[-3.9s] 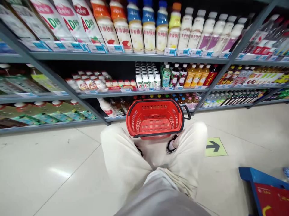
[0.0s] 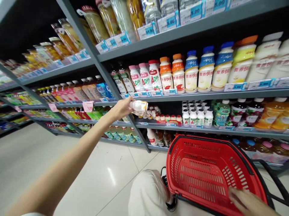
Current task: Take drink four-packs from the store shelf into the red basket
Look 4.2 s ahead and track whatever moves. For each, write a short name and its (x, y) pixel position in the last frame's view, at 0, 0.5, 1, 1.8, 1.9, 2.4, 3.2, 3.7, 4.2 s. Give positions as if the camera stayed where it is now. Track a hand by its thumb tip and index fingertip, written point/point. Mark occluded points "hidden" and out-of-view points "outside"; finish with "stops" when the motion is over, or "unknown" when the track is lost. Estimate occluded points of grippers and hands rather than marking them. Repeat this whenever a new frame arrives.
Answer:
four-pack of white and orange drink bottles: (139, 108) (183, 133) (222, 195) (206, 129) (206, 131) (206, 136) (210, 140) (208, 140) (206, 137)
left hand: (133, 110)/(134, 103) (173, 118)/(164, 100) (202, 164)/(200, 145) (186, 128)/(186, 125) (191, 132)/(188, 127) (194, 138)/(190, 133) (197, 141)/(193, 137) (195, 142)/(190, 136) (195, 139)/(191, 134)

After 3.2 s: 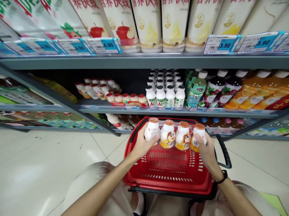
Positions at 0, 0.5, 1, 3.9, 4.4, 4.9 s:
four-pack of white and orange drink bottles: (175, 135) (172, 133) (173, 130) (187, 178) (190, 178) (161, 137)
left hand: (159, 135)/(156, 127) (156, 137)/(153, 126) (156, 133)/(153, 125) (197, 210)/(210, 211) (193, 190)/(198, 162) unknown

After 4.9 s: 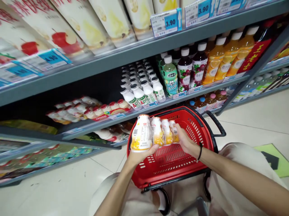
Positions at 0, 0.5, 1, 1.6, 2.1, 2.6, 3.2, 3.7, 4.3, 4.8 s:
four-pack of white and orange drink bottles: (156, 133) (155, 123) (166, 124) (176, 134) (181, 128) (176, 131) (168, 135) stops
four-pack of white and orange drink bottles: (68, 114) (68, 114) (68, 114) (68, 114) (68, 114) (68, 114) (68, 114) (72, 113) (60, 112) (10, 123)
right hand: (172, 123)/(168, 127) (173, 119)/(172, 113) (171, 130)/(171, 118) (192, 123)/(191, 121) (194, 119)/(191, 117) (195, 122)/(195, 122) (185, 135)/(186, 136) (181, 135)/(183, 135) (183, 133)/(184, 134) (180, 141)/(180, 140)

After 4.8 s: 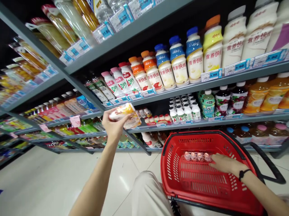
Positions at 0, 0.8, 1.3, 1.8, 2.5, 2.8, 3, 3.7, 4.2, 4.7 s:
four-pack of white and orange drink bottles: (126, 116) (198, 153) (203, 133) (192, 134) (194, 138) stops
left hand: (129, 114)/(117, 108) (199, 139)/(195, 132) (191, 140)/(189, 136) (178, 128)/(178, 129) (179, 132)/(178, 137) (180, 131)/(179, 135) (179, 132)/(179, 133) (179, 132)/(180, 134) (181, 134)/(180, 132) (182, 135)/(180, 134)
right hand: (212, 163)/(212, 163) (199, 143)/(198, 142) (221, 124)/(213, 121) (207, 136)/(207, 133) (208, 140)/(211, 135) (208, 138)/(211, 134) stops

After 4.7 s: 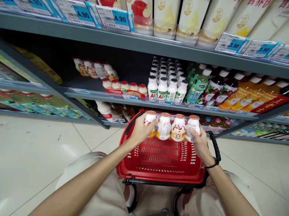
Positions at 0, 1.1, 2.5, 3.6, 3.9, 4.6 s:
four-pack of white and orange drink bottles: (172, 127) (171, 128) (169, 131) (177, 127) stops
left hand: (158, 120)/(156, 117) (158, 119)/(156, 118) (157, 118)/(155, 121) (166, 129)/(161, 109) (166, 130)/(162, 114) (163, 129)/(160, 119)
right hand: (189, 128)/(189, 125) (187, 130)/(188, 125) (182, 132)/(185, 128) (193, 126)/(194, 126) (193, 128)/(194, 127) (190, 129)/(192, 125)

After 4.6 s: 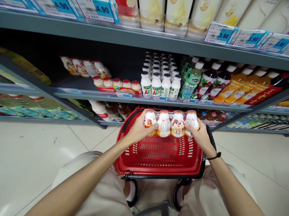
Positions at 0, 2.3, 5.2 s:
four-pack of white and orange drink bottles: (171, 124) (163, 138) (159, 140)
left hand: (158, 125)/(155, 115) (170, 141)/(168, 137) unknown
right hand: (185, 123)/(187, 120) (195, 135)/(190, 135) unknown

